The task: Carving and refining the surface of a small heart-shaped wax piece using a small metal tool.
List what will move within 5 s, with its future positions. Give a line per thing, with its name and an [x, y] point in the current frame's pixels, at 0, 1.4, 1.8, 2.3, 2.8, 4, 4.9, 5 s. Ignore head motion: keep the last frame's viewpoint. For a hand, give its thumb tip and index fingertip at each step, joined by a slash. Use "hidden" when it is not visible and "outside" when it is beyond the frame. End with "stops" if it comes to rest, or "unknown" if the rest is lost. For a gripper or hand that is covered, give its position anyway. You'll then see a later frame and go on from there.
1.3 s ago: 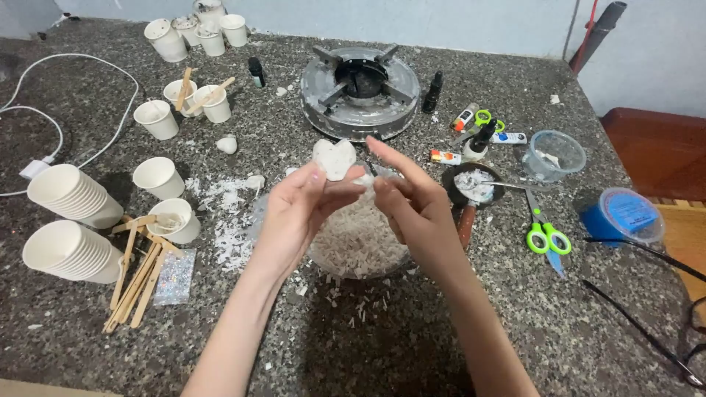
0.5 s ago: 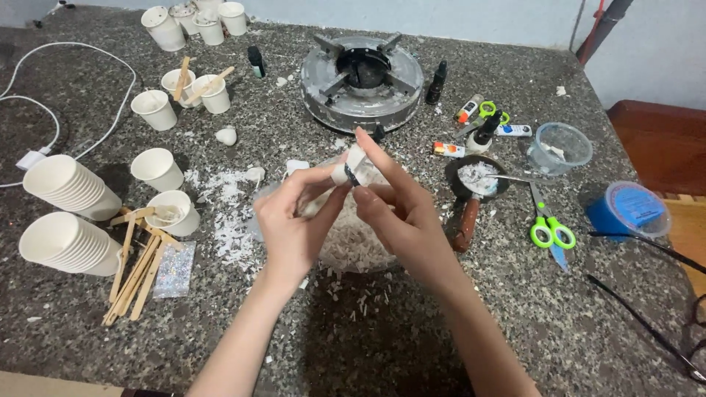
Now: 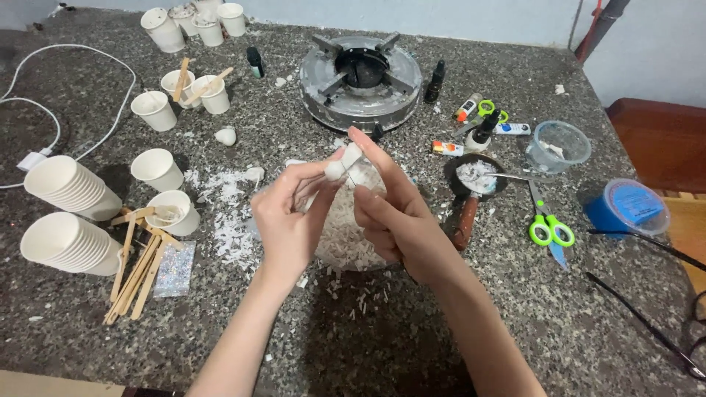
small metal carving tool: [352, 179] [370, 165] [369, 162] [351, 174] [350, 177] [362, 168] [368, 162] [369, 161]
left hand: [337, 178]/[335, 164] [354, 181]/[348, 161] [350, 178]/[344, 161] [333, 176]/[334, 165] [330, 178]/[334, 167] [332, 181]/[335, 170] [338, 175]/[335, 159] [354, 183]/[350, 164]
right hand: [359, 188]/[354, 131] [379, 173]/[375, 190] [374, 171]/[373, 173] [357, 185]/[356, 186] [360, 186]/[355, 187] [372, 176]/[365, 178] [372, 172]/[369, 164] [378, 171]/[369, 141]

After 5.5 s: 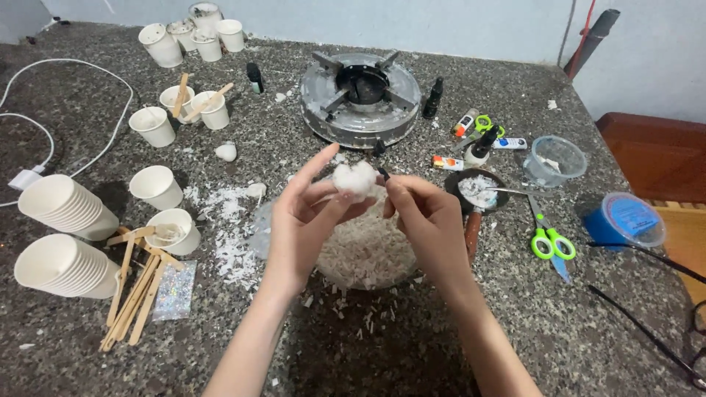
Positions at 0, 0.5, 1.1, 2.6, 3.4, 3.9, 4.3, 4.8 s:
white heart-shaped wax piece: [355, 179] [342, 167] [348, 186] [343, 182] [347, 189] [351, 193] [344, 188] [347, 193]
small metal carving tool: [384, 175] [362, 191] [373, 188] [368, 192] [365, 199] [367, 191] [363, 197] [364, 202]
left hand: [349, 195]/[337, 149] [330, 184]/[326, 172] [368, 212]/[338, 164] [351, 200]/[329, 174] [338, 188]/[338, 164] [340, 192]/[344, 172] [333, 190]/[338, 171] [335, 192]/[347, 172]
right hand: [393, 181]/[377, 180] [374, 200]/[366, 170] [383, 190]/[362, 167] [376, 201]/[358, 172] [376, 211]/[367, 169] [371, 200]/[363, 180] [376, 207]/[360, 171] [374, 209]/[358, 175]

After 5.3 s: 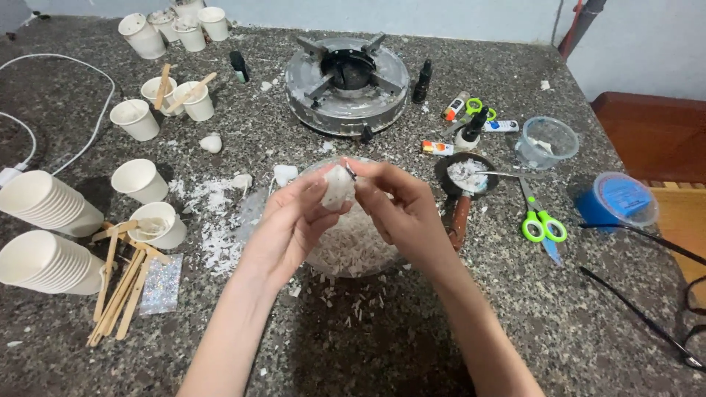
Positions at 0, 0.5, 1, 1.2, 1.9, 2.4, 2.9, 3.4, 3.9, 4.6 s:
white heart-shaped wax piece: [338, 186] [339, 189] [334, 188] [336, 189] [343, 190] [325, 174] [323, 167] [333, 176] [341, 183] [337, 182]
left hand: [326, 183]/[338, 165] [325, 187]/[339, 169] [323, 183]/[337, 165] [324, 183]/[336, 165] [329, 183]/[342, 168] [334, 197]/[312, 146] [321, 178]/[320, 142] [339, 189]/[328, 160] [338, 199]/[326, 174] [334, 194]/[325, 168]
right hand: [362, 185]/[345, 168] [364, 188]/[346, 164] [357, 193]/[341, 165] [364, 186]/[345, 166] [367, 184]/[344, 175] [368, 180]/[363, 157] [371, 179]/[354, 158] [358, 193]/[345, 165] [364, 189]/[348, 180] [357, 186]/[350, 192]

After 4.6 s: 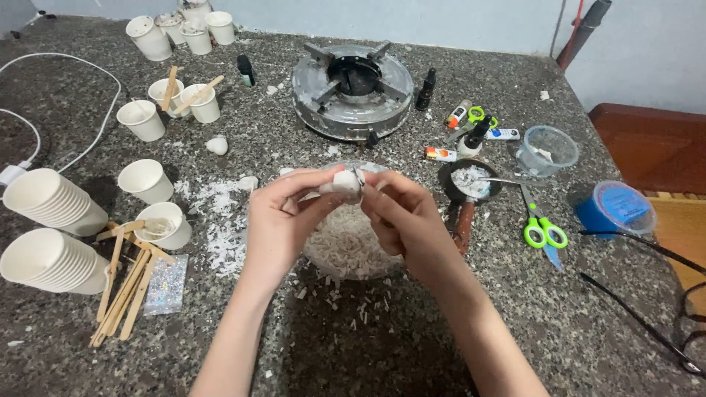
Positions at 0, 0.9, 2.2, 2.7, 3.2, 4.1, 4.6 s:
white heart-shaped wax piece: [346, 184] [341, 175] [352, 187] [345, 178] [271, 147] [296, 151] [328, 171]
small metal carving tool: [360, 182] [349, 183] [364, 177] [367, 189] [393, 205] [452, 163] [365, 182]
left hand: [344, 196]/[335, 171] [341, 194]/[337, 150] [353, 213]/[348, 159] [345, 201]/[332, 151] [272, 159]/[251, 131] [299, 167]/[275, 129] [329, 183]/[319, 141]
right hand: [366, 189]/[359, 195] [358, 194]/[354, 160] [374, 191]/[358, 168] [373, 188]/[352, 158] [434, 146]/[417, 155] [471, 142]/[451, 143] [379, 194]/[362, 163]

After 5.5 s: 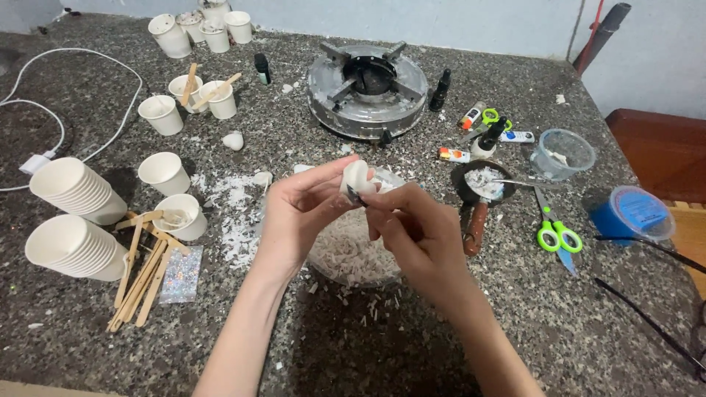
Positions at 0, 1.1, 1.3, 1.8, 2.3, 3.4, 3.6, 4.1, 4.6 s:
small metal carving tool: [356, 196] [369, 179] [366, 190] [351, 198] [379, 188] [354, 199] [355, 204] [361, 201] [364, 192]
left hand: [355, 197]/[353, 156] [362, 205]/[356, 159] [353, 191]/[347, 152] [346, 191]/[340, 151] [360, 198]/[353, 154] [350, 198]/[342, 148] [349, 201]/[341, 153] [358, 207]/[349, 158] [365, 213]/[350, 164]
right hand: [380, 211]/[364, 203] [383, 194]/[371, 187] [380, 199]/[368, 189] [371, 211]/[358, 203] [391, 199]/[380, 190] [378, 212]/[359, 203] [378, 217]/[361, 209] [385, 215]/[368, 201] [380, 203]/[369, 197]

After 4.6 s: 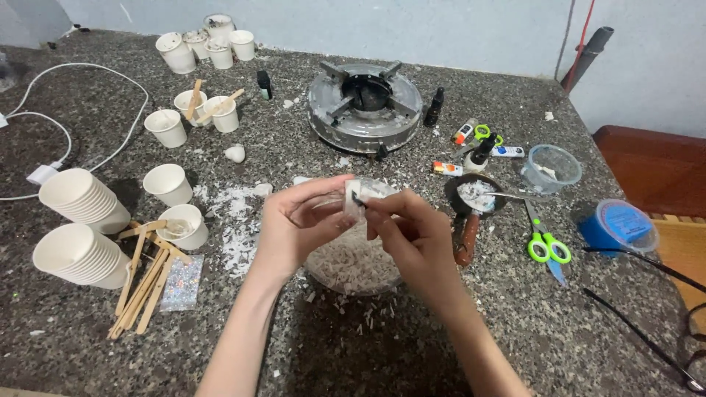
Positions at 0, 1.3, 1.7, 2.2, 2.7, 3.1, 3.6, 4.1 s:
white heart-shaped wax piece: [353, 198] [352, 204] [353, 200] [355, 204] [351, 192] [344, 187] [334, 186] [339, 191]
small metal carving tool: [360, 202] [360, 212] [367, 204] [364, 201] [357, 203] [373, 198] [378, 185] [358, 214]
left hand: [360, 222]/[346, 175] [359, 234]/[347, 187] [358, 229]/[347, 179] [361, 234]/[351, 185] [364, 219]/[353, 170] [359, 209]/[345, 166] [353, 207]/[340, 160] [354, 219]/[348, 163]
right hand: [375, 213]/[364, 207] [374, 221]/[360, 193] [381, 213]/[367, 175] [379, 214]/[365, 185] [372, 211]/[358, 171] [379, 202]/[361, 177] [390, 191]/[370, 175] [372, 223]/[362, 187]

